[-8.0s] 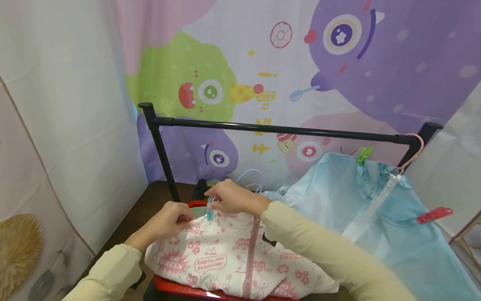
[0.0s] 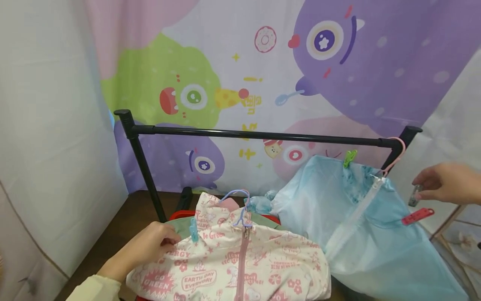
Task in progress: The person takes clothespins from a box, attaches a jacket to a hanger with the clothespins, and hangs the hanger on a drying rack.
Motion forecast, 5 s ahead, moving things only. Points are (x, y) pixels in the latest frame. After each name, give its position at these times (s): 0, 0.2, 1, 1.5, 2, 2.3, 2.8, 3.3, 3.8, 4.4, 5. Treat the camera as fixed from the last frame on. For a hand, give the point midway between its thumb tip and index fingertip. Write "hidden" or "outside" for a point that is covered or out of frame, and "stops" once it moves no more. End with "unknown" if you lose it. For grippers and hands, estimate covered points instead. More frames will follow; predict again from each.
gray clothespin: hidden hidden (379, 186) (355, 189) (339, 200) (329, 206) (315, 208) (304, 217) (297, 228) (292, 236) (292, 235)

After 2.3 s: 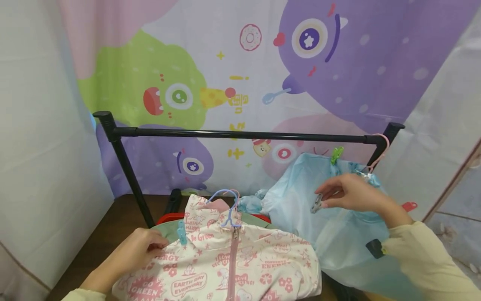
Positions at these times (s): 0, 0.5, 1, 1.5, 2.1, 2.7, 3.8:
blue clothespin: (183, 233) (183, 233) (183, 233) (183, 233) (183, 233) (183, 233) (169, 171)
gray clothespin: (317, 203) (304, 206) (293, 216) (286, 227) (281, 234) (281, 234) (304, 177)
pink-printed white jacket on blue hanger: (222, 263) (222, 265) (223, 267) (224, 266) (223, 266) (225, 266) (231, 221)
left hand: (167, 246) (164, 250) (163, 251) (163, 252) (163, 252) (164, 250) (151, 194)
right hand: (313, 197) (301, 200) (290, 210) (283, 219) (279, 225) (277, 230) (298, 186)

